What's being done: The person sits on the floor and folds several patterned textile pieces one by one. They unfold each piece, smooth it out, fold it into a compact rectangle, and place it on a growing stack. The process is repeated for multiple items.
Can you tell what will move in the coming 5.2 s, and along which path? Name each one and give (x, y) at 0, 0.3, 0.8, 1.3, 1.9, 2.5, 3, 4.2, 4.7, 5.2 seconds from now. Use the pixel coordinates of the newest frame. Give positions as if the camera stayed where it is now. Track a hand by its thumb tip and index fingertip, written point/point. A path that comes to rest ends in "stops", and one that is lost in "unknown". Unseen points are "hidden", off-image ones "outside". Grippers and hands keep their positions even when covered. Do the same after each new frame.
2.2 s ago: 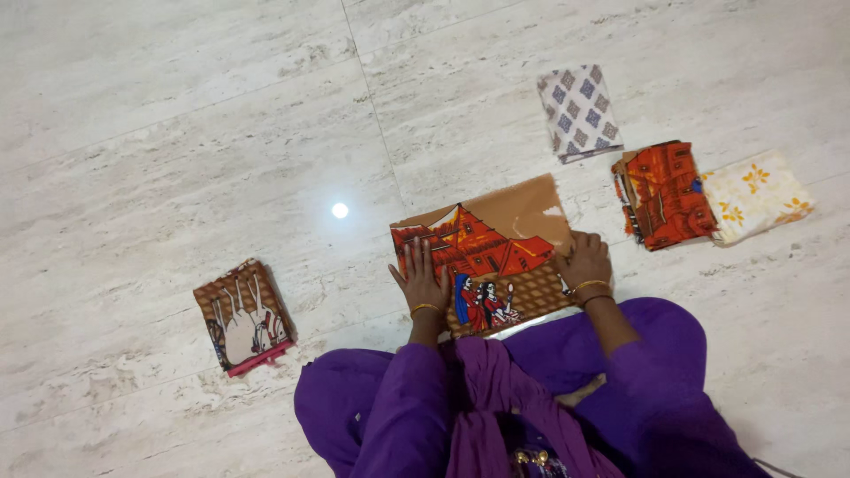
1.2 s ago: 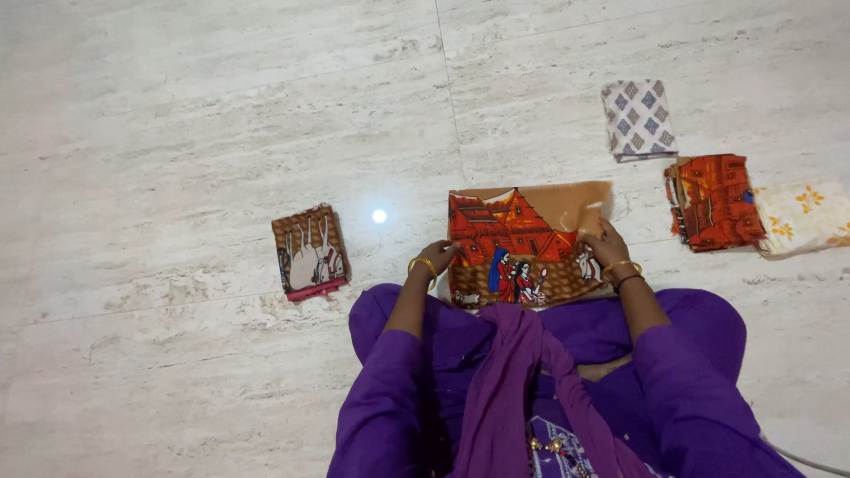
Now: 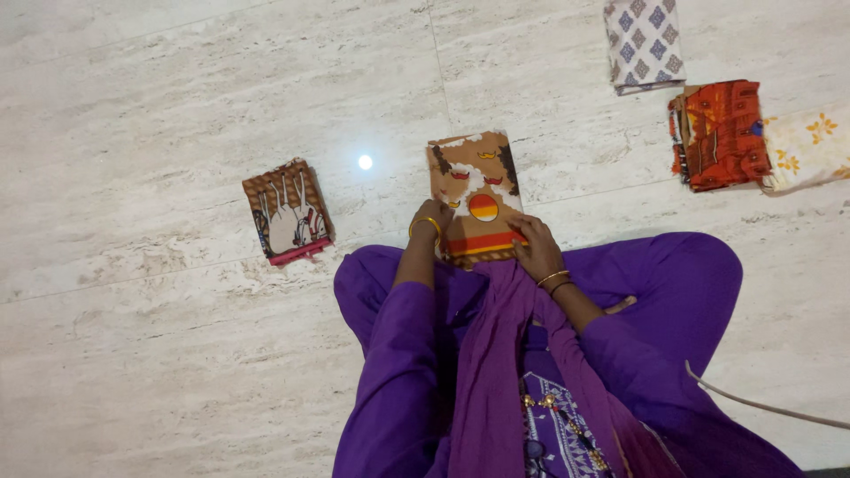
tan and orange cloth with village and sun print: (475, 198) (475, 196) (517, 180) (522, 179) (519, 180) (519, 178) (516, 181) (516, 196) (515, 194) (509, 195)
left hand: (451, 207)/(445, 205) (458, 211)/(451, 201) (456, 194)/(452, 190) (455, 189)/(446, 185) (442, 182)/(439, 180) (444, 171)/(448, 162) (444, 186)/(437, 175) (489, 213)/(476, 183) (479, 208)/(447, 171) (480, 206)/(446, 170)
right hand: (515, 242)/(510, 220) (507, 254)/(498, 238) (538, 221)/(537, 206) (542, 237)/(540, 225) (567, 211)/(566, 207) (561, 212)/(564, 208) (539, 233)/(546, 225) (481, 242)/(478, 212) (473, 227)/(480, 194) (509, 185)/(522, 152)

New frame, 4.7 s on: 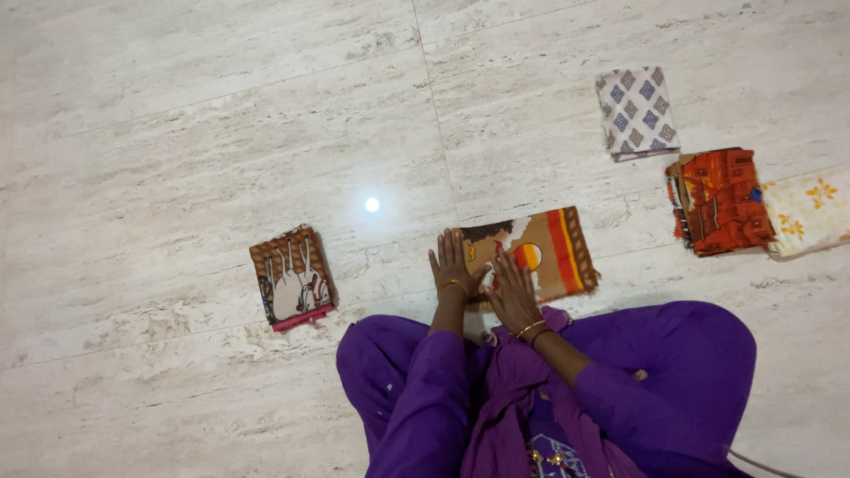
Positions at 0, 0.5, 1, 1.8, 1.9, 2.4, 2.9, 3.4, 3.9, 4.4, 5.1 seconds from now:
tan and orange cloth with village and sun print: (523, 258) (517, 258) (511, 259) (520, 258) (521, 261) (497, 250) (490, 258) (510, 259) (525, 262) (522, 268) (511, 268)
left hand: (487, 269)/(455, 232) (488, 267)/(453, 231) (483, 265)/(451, 229) (496, 265)/(483, 245) (497, 262)/(487, 249) (457, 243)/(470, 246) (467, 260)/(451, 255) (493, 273)/(478, 273) (507, 279)/(490, 244) (500, 287)/(487, 252) (510, 286)/(483, 247)
right hand: (482, 291)/(488, 257) (517, 249)/(530, 216) (560, 257)/(579, 235) (570, 258)/(588, 241) (561, 260)/(583, 235) (474, 284)/(481, 243) (515, 302)/(510, 271) (530, 284)/(520, 261) (542, 293)/(525, 288) (477, 276)/(478, 245) (531, 265)/(552, 242)

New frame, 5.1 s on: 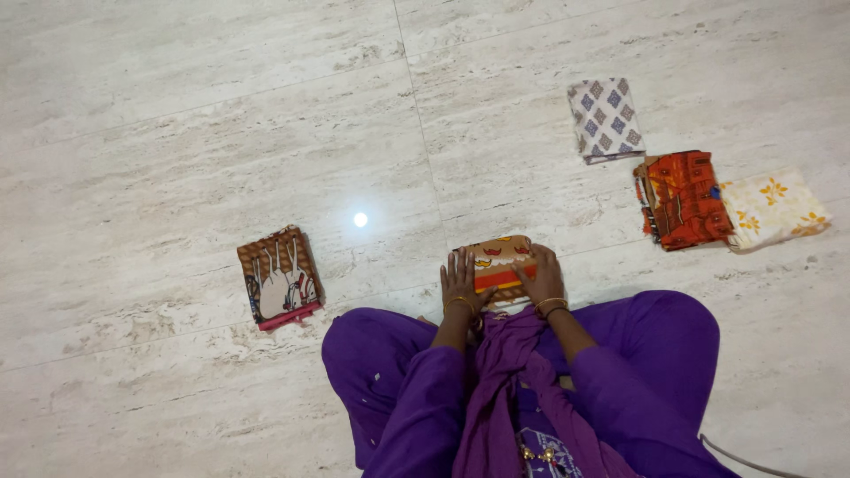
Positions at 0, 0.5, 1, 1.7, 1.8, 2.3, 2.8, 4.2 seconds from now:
tan and orange cloth with village and sun print: (497, 270) (531, 212) (500, 255) (496, 265) (496, 263) (496, 270) (499, 273) (596, 234)
left hand: (497, 287)/(470, 251) (490, 270)/(467, 244) (486, 281)/(467, 254) (498, 300)/(476, 267) (498, 299)/(476, 266) (499, 304)/(481, 267) (494, 305)/(478, 262) (374, 256)/(334, 233)
right hand: (516, 266)/(535, 244) (521, 236)/(531, 219) (491, 290)/(490, 281) (464, 267)/(463, 239) (465, 259)/(463, 233) (494, 252)/(507, 221) (523, 267)/(540, 246) (591, 281)/(585, 241)

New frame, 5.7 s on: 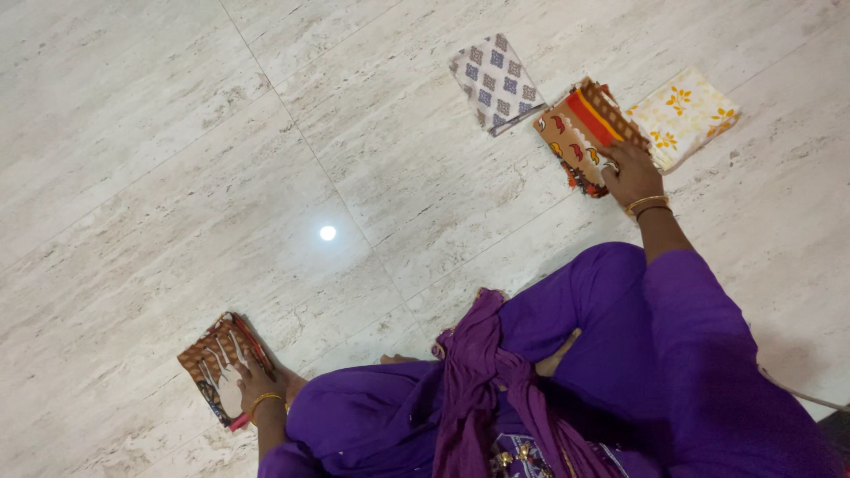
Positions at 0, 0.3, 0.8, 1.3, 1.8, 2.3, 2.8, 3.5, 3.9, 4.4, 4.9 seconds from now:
tan and orange cloth with village and sun print: (591, 130) (598, 127) (637, 81) (608, 139) stops
brown and orange cloth with dancers and bullock cart print: (228, 368) (228, 368) (232, 373) (234, 373) (228, 376) (282, 288) (464, 289) (455, 295) (456, 296) (453, 248) (489, 350)
left hand: (278, 367)/(243, 344) (282, 371)/(251, 344) (287, 368)/(252, 345) (285, 368)/(247, 349) (241, 367)/(243, 374) (283, 320)/(281, 302) (417, 282)/(402, 272) (444, 290)/(433, 269) (444, 288)/(439, 275) (400, 274)/(387, 262) (432, 333)/(413, 316)
right hand: (604, 171)/(601, 148) (600, 155)/(598, 143) (634, 125)/(631, 101) (573, 196)/(584, 156) (562, 215)/(557, 193) (543, 228)/(537, 208) (507, 238)/(508, 224) (474, 280)/(472, 276) (476, 281)/(473, 280) (555, 224)/(551, 218) (535, 274)/(529, 268)

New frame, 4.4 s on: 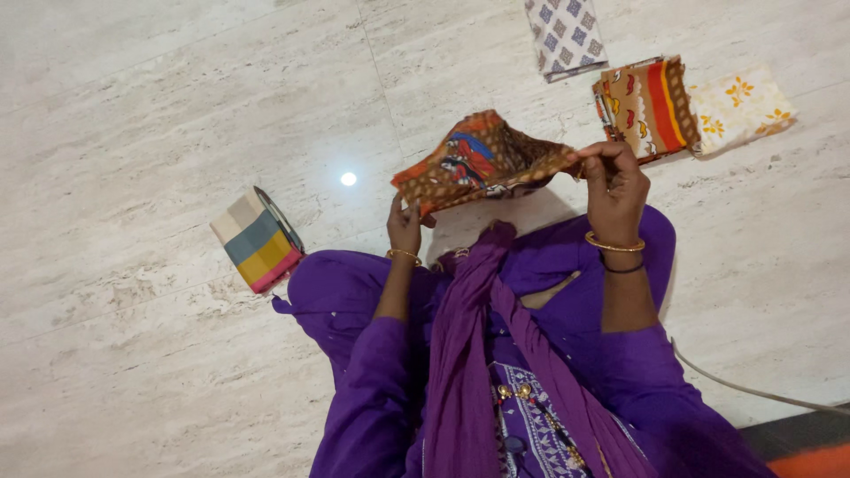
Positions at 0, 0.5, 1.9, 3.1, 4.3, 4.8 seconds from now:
brown and orange cloth with dancers and bullock cart print: (483, 165) (499, 231) (578, 274) (531, 268) (504, 205) (490, 208)
left hand: (419, 202)/(409, 190) (441, 244)/(428, 222) (380, 272)/(369, 250) (312, 226)/(314, 225) (339, 273)/(334, 256) (284, 202)/(277, 205)
right hand: (587, 156)/(583, 153) (556, 194)/(552, 190) (839, 213)/(838, 201) (804, 191)/(801, 176) (745, 163)/(739, 158) (725, 68)/(719, 60)

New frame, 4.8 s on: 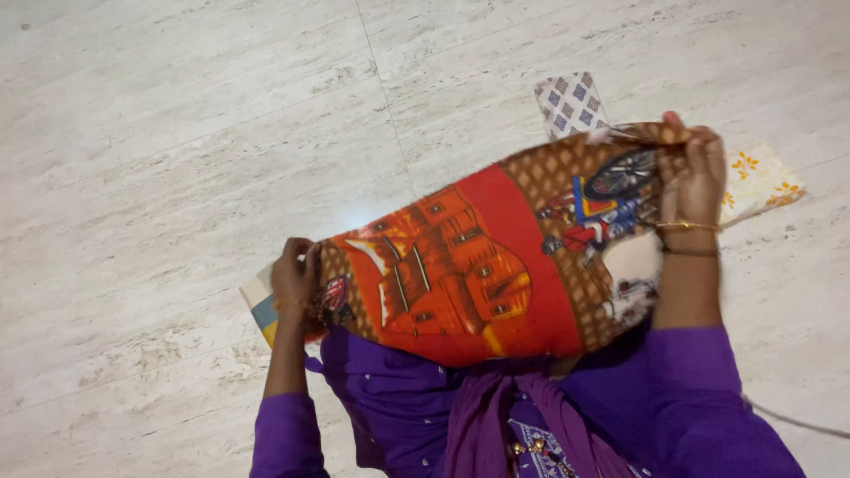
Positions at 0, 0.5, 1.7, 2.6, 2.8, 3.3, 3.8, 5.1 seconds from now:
brown and orange cloth with dancers and bullock cart print: (498, 252) (435, 112) (422, 194) (430, 194) (428, 192) (424, 189) (431, 184) (443, 205)
left hand: (311, 242)/(305, 245) (157, 221)/(164, 215) (299, 304)/(296, 302) (318, 311)/(307, 298) (314, 313)/(312, 299) (278, 294)/(269, 293) (257, 282)/(253, 277) (298, 276)/(300, 275)
right hand: (697, 138)/(691, 132) (763, 26)/(750, 18) (573, 229)/(580, 230) (618, 198)/(619, 199) (619, 196)/(622, 197) (628, 195)/(628, 196) (677, 169)/(672, 166) (660, 225)/(681, 217)

